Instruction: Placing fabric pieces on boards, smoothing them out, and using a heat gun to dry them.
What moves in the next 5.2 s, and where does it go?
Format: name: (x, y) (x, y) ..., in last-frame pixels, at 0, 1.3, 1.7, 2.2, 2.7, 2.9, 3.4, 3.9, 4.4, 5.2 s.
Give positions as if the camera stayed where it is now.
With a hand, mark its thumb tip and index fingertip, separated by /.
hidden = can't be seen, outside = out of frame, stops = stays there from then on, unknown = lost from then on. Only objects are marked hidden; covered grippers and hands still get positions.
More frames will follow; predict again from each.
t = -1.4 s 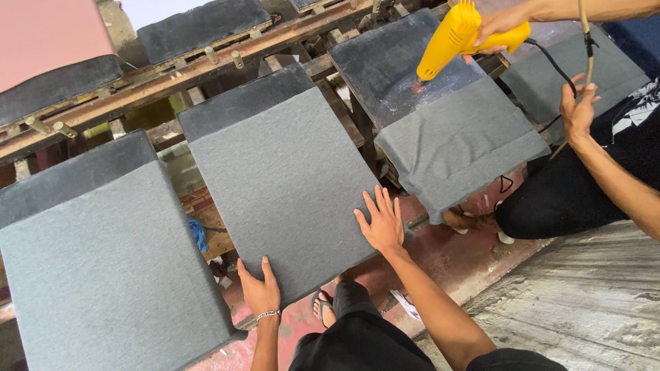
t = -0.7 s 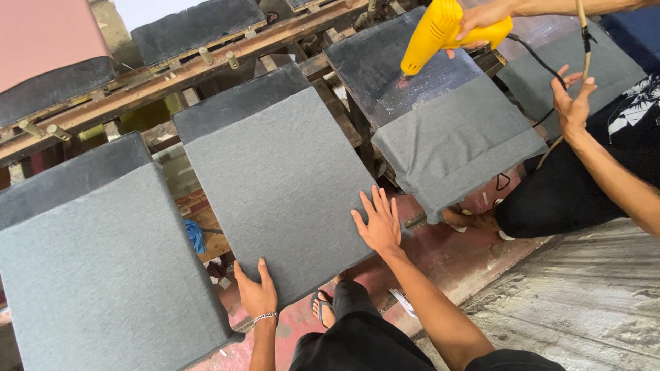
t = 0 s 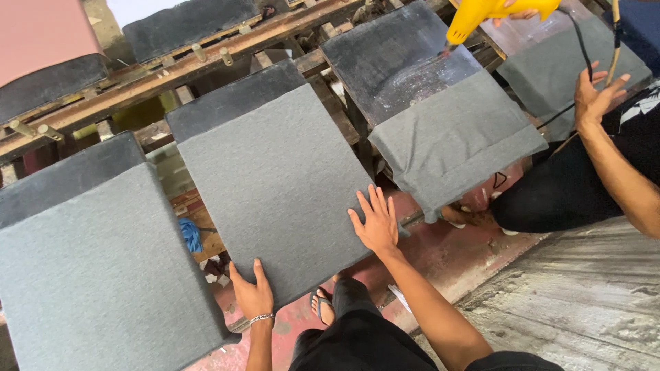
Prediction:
grey fabric piece: (456, 141) (462, 126) (460, 104) (435, 96) (432, 101) (430, 104) stops
left hand: (255, 262)/(229, 263) (414, 181)/(410, 172) (366, 101)/(363, 100) (334, 66)/(332, 69) (329, 76)/(329, 80) (329, 69)/(330, 75) (331, 67)/(330, 74) (432, 85)/(402, 78) (391, 45)/(359, 42) (406, 58)/(397, 42)
right hand: (350, 213)/(359, 192) (527, 107)/(524, 109) (498, 25)/(503, 27) (448, 2)/(452, 5) (439, 10)/(443, 20) (437, 12)/(444, 23) (438, 8)/(438, 28) (432, 77)/(452, 56) (405, 34)/(427, 17) (401, 52)/(400, 38)

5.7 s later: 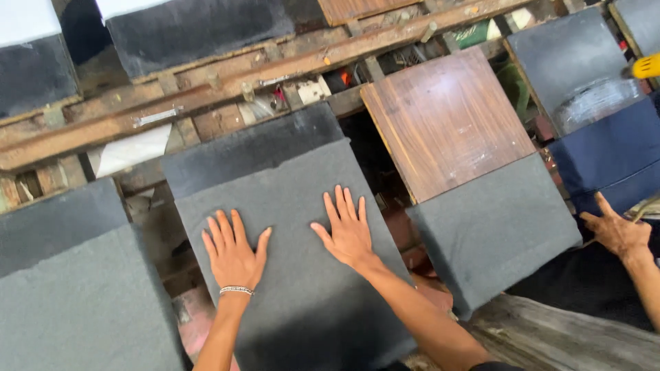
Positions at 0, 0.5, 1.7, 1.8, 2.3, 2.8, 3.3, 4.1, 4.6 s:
grey fabric piece: (495, 229) (495, 229) (496, 232) (491, 230) (512, 212) (476, 193) (468, 197) (468, 188) (478, 185)
left hand: (270, 232)/(234, 212) (293, 234)/(256, 217) (451, 309)/(442, 264) (445, 295)/(433, 262) (430, 187)/(424, 181) (376, 135)/(372, 136) (365, 141)/(359, 144) (369, 132)/(366, 134) (462, 148)/(435, 141)
right hand: (313, 226)/(325, 195) (318, 220)/(333, 189) (558, 224)/(574, 221) (558, 222)/(560, 220) (564, 119)/(568, 114) (505, 80)/(506, 76) (511, 91)/(513, 78) (499, 74)/(504, 75) (492, 135)/(519, 110)

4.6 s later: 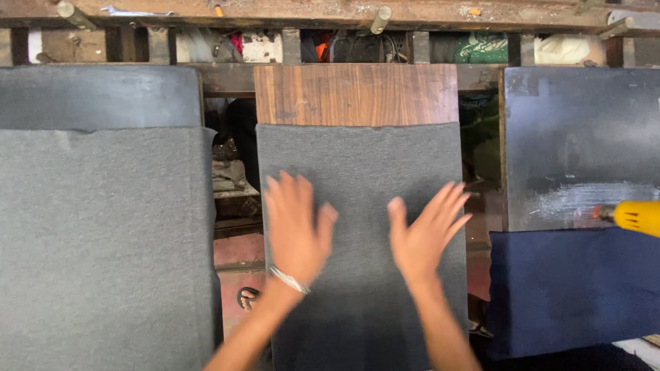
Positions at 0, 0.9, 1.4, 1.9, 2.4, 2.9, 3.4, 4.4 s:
left hand: (332, 205)/(306, 180) (357, 240)/(334, 207) (353, 225)/(321, 189) (340, 251)/(303, 215) (362, 268)/(345, 234) (346, 182)/(323, 147) outside outside
right hand: (395, 201)/(448, 184) (360, 221)/(409, 205) (369, 187)/(416, 172) (401, 184)/(451, 173) (365, 261)/(397, 238) (365, 164)/(404, 140) (333, 283)/(367, 248) (286, 360)/(314, 323)

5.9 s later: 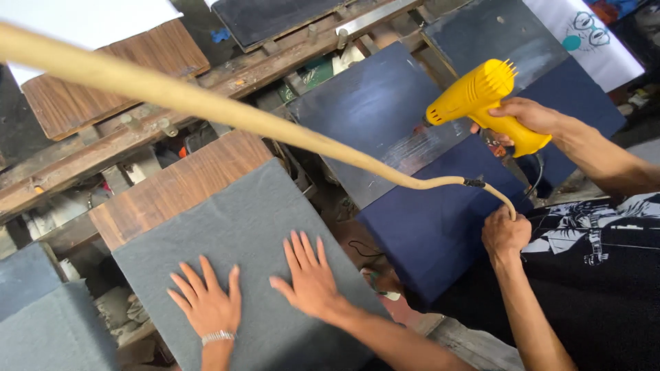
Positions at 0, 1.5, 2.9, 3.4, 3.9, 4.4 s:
left hand: (237, 271)/(201, 258) outside/(257, 361) (208, 247)/(172, 238) (209, 229)/(183, 214) (255, 319)/(226, 305) (277, 368)/(247, 350)
right hand: (271, 280)/(286, 240) (309, 362)/(325, 319) (240, 224)/(254, 190) (227, 231)/(220, 204) (259, 301)/(263, 266) outside/(326, 336)

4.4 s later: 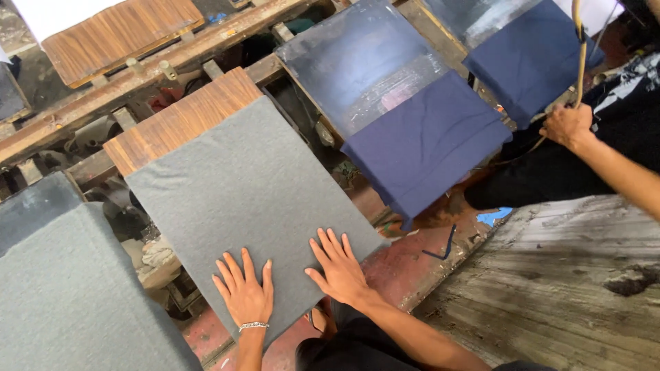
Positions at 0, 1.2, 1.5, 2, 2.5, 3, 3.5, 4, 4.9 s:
navy fabric piece: (426, 144) (429, 145) (421, 121) (398, 124) (401, 125) (401, 115) stops
left hand: (269, 266)/(243, 250) (391, 188)/(393, 186) (340, 96)/(336, 99) (292, 82)/(279, 80) (300, 86)/(282, 83) (346, 81)/(334, 70) (340, 61)/(313, 57) (342, 65)/(317, 61) (354, 67)/(323, 65)
right hand: (307, 270)/(312, 240) (501, 83)/(495, 82) (467, 15)/(464, 13) (413, 11)/(414, 16) (408, 20)/(403, 16) (397, 47)/(413, 22) (360, 39)/(378, 21) (369, 48)/(382, 27) (368, 60)/(379, 38)

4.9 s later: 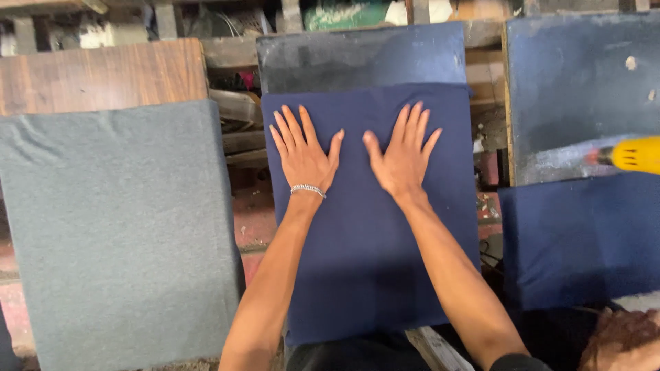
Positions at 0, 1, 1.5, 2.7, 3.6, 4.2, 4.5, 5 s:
left hand: (342, 132)/(301, 107) (343, 183)/(320, 156) (347, 146)/(319, 119) (341, 185)/(308, 161) outside (183, 330)/(184, 317) (208, 289)/(209, 273) (327, 141)/(297, 114)
right hand: (366, 135)/(405, 110) (379, 161)/(400, 126) (363, 145)/(397, 117) (362, 170)/(401, 145) (394, 202)/(429, 178) (362, 179)/(391, 162) (351, 136)/(395, 115) (388, 100)/(439, 103)

